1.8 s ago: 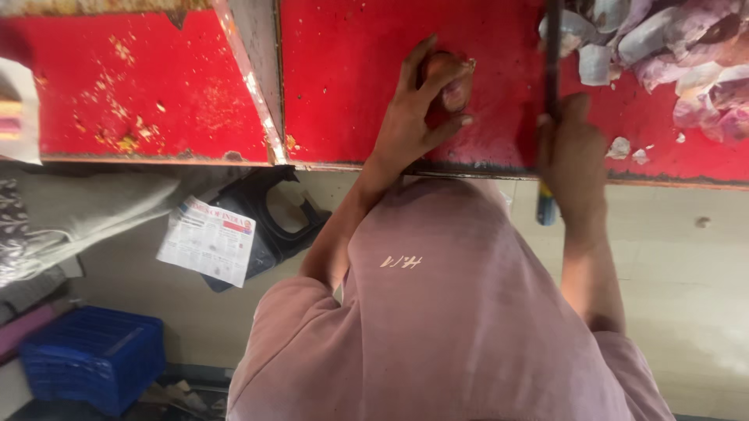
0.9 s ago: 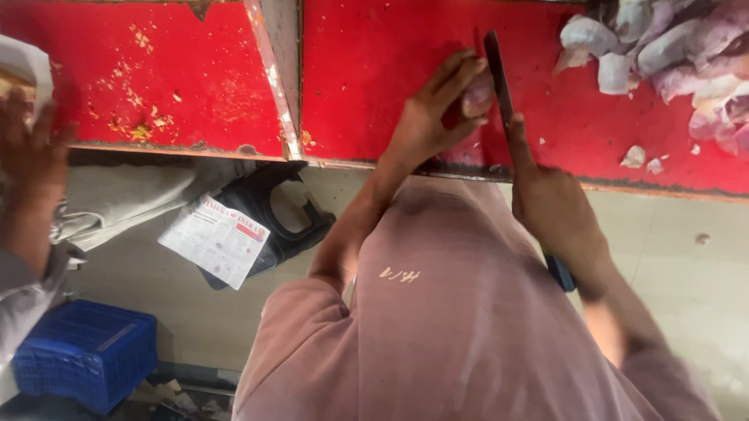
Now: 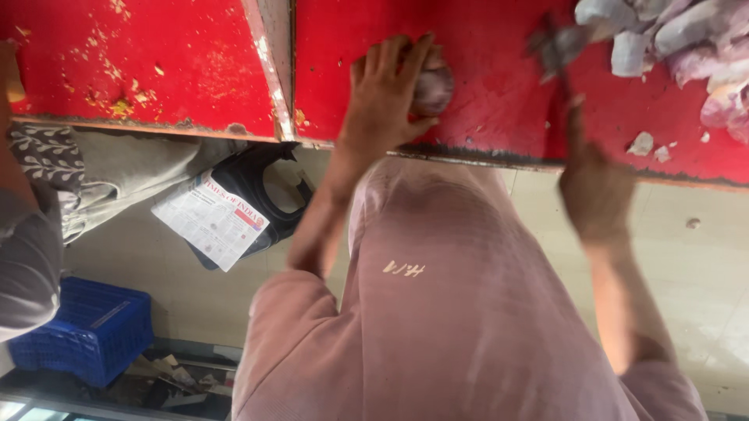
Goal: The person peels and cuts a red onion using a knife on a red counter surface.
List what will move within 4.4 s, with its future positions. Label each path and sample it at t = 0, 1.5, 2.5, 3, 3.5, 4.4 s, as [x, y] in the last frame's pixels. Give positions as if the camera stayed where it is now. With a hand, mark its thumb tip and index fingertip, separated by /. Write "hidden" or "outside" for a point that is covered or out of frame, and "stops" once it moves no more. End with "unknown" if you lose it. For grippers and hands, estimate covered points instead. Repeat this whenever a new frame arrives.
kitchen knife with blue handle: [570, 99] [492, 79] [522, 104] [523, 105] [513, 146] [530, 113]
red onion: [428, 84] [467, 67] [427, 75] [443, 80] [481, 169] [473, 129]
round onion end slice: hidden hidden [516, 26] [607, 11] stops
left hand: [429, 122]/[426, 40] [471, 97]/[462, 35] [426, 110]/[414, 37] [461, 122]/[436, 39] [475, 215]/[503, 76] [445, 121]/[490, 55]
right hand: [583, 153]/[579, 98] [509, 151]/[508, 87] [542, 150]/[538, 94] [522, 137]/[528, 138] [508, 199]/[544, 150] [504, 185]/[553, 128]

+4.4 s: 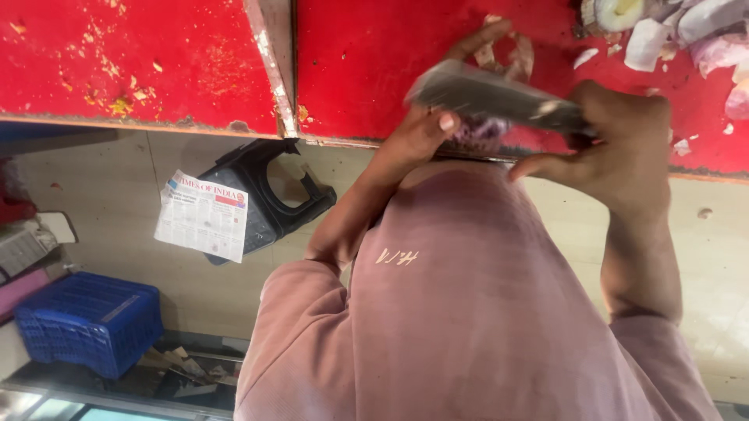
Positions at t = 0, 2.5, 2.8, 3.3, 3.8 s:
kitchen knife with blue handle: [538, 109] [556, 9] [569, 8] [559, 13] [547, 29]
red onion: [480, 126] [514, 14] [485, 9] [517, 36] [508, 44]
left hand: [450, 119]/[497, 49] [470, 1]/[484, 4] [484, 42]/outside [494, 64]/[516, 2] [529, 75]/[526, 9]
right hand: [512, 184]/[563, 124] [549, 18]/[553, 48] [535, 57]/[574, 63] [519, 62]/[550, 51] [534, 57]/[558, 61]

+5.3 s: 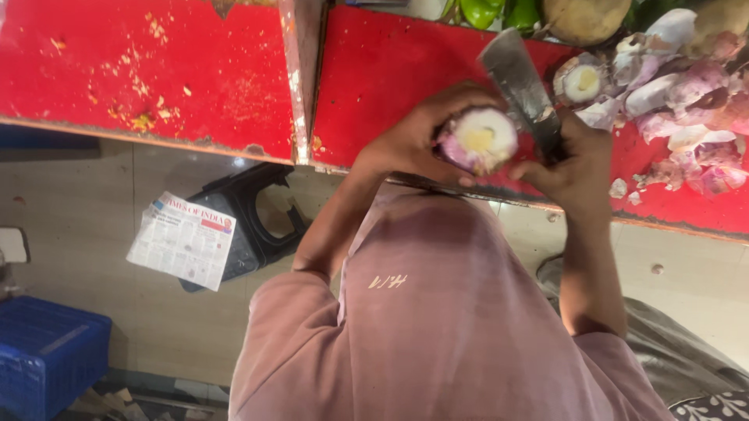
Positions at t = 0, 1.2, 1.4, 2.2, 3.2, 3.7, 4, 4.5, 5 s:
kitchen knife with blue handle: [540, 115] [527, 122] [529, 119] [495, 135] [509, 126] [530, 133] [561, 104] [527, 122] [549, 128]
red onion: [479, 139] [485, 134] [484, 132] [498, 106] [481, 129] [462, 83] [479, 117] [483, 146] [494, 138]
left hand: [467, 180]/[488, 102] [482, 170]/[497, 92] [484, 174]/[502, 95] [494, 175]/[497, 73] [466, 146]/[489, 92] [441, 101]/[450, 70] [474, 156]/[471, 81] [487, 192]/[505, 114] [501, 172]/[507, 103]
right hand: [503, 168]/[537, 146] [490, 163]/[529, 148] [492, 164]/[532, 143] [495, 144]/[521, 152] [492, 144]/[537, 151] [542, 146]/[532, 165] [533, 137]/[546, 139] [497, 176]/[519, 147] [534, 155]/[522, 158]

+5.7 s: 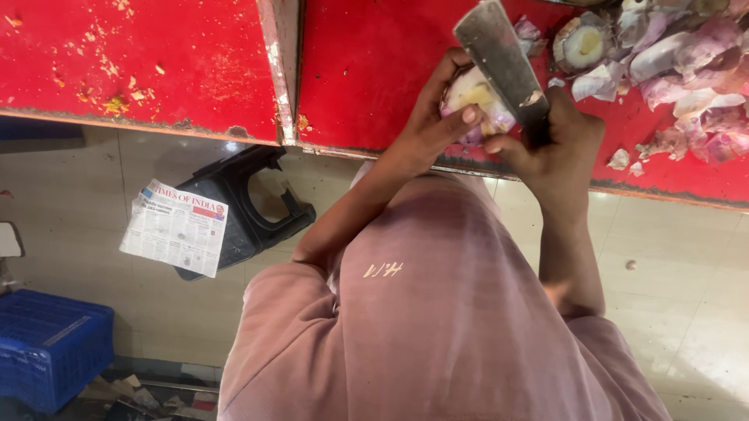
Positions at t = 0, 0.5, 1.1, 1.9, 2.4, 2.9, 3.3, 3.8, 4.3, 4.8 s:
kitchen knife with blue handle: [525, 97] [504, 111] [535, 102] [516, 115] [513, 114] [555, 102] [512, 99] [528, 125] [510, 110] [575, 94]
red onion: [476, 105] [489, 99] [465, 96] [471, 73] [490, 106] [476, 73] [479, 114] [463, 49] [478, 122] [471, 73]
left hand: [477, 113]/[483, 62] [477, 98]/[477, 64] [462, 84]/[473, 61] [450, 62]/[467, 44] [466, 90]/[474, 87] [448, 49]/[462, 41] [460, 65]/[489, 65] [423, 30]/[459, 22] [463, 63]/[498, 74] [433, 39]/[475, 35]
right hand: [480, 146]/[534, 127] [491, 131]/[525, 142] [485, 154]/[554, 138] [525, 126]/[523, 138] [488, 147]/[533, 138] [493, 143]/[555, 135] [490, 132]/[511, 111] [482, 156]/[534, 151] [488, 150]/[501, 122] [508, 135]/[564, 136]

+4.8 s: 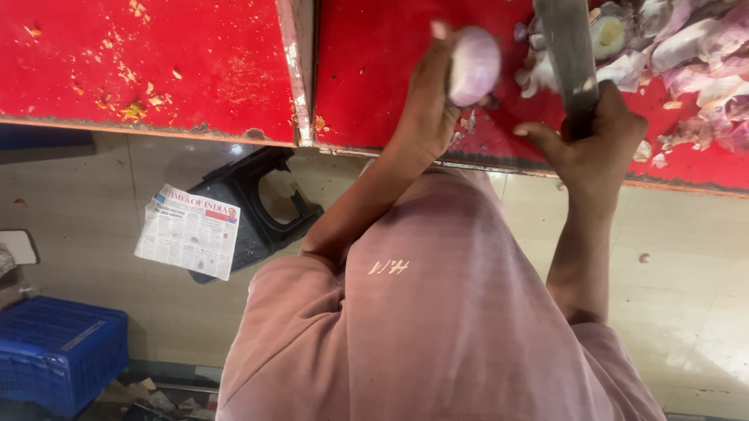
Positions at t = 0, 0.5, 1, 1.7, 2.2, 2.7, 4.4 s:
kitchen knife with blue handle: [578, 84] [531, 76] [507, 112] [570, 71] [601, 79] [459, 108] [510, 88]
red onion: [472, 67] [488, 75] [474, 61] [495, 93] outside hidden hidden
left hand: [433, 34]/[476, 29] [473, 53]/[494, 43] [454, 66]/[477, 55] [483, 104]/[507, 65] outside outside unknown
right hand: [511, 128]/[569, 127] [495, 97]/[539, 105] [519, 117]/[529, 127] [568, 85]/[556, 109] [595, 99]/[576, 128] [464, 124]/[474, 117] [510, 99]/[526, 103]

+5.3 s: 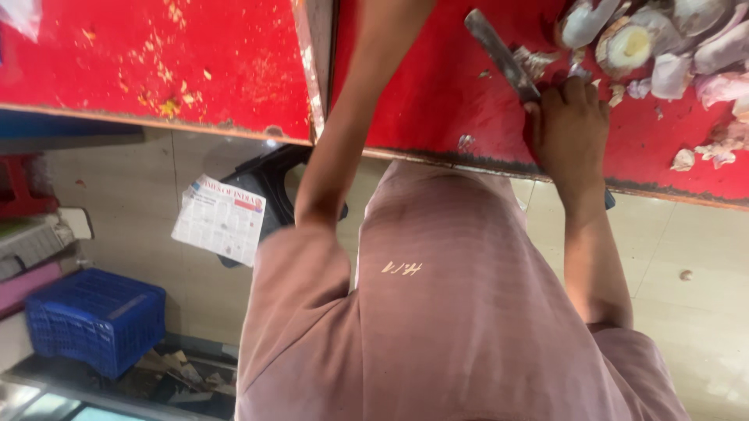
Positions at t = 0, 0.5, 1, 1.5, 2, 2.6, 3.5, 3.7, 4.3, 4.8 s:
kitchen knife with blue handle: [530, 96] [675, 74] [596, 110] [597, 106] [614, 108] [610, 92] [572, 142] [569, 111] [557, 97] [538, 111]
red onion: hidden hidden hidden hidden hidden [562, 78] [533, 96] [531, 85] stops
right hand: [529, 106]/[544, 107] [639, 52]/[646, 40] [582, 116]/[602, 114] [640, 136]/[654, 124] [630, 129]/[652, 114] [613, 143]/[641, 90] [579, 183]/[586, 122] [576, 175]/[590, 111] [563, 167]/[573, 105] [541, 182]/[547, 125]

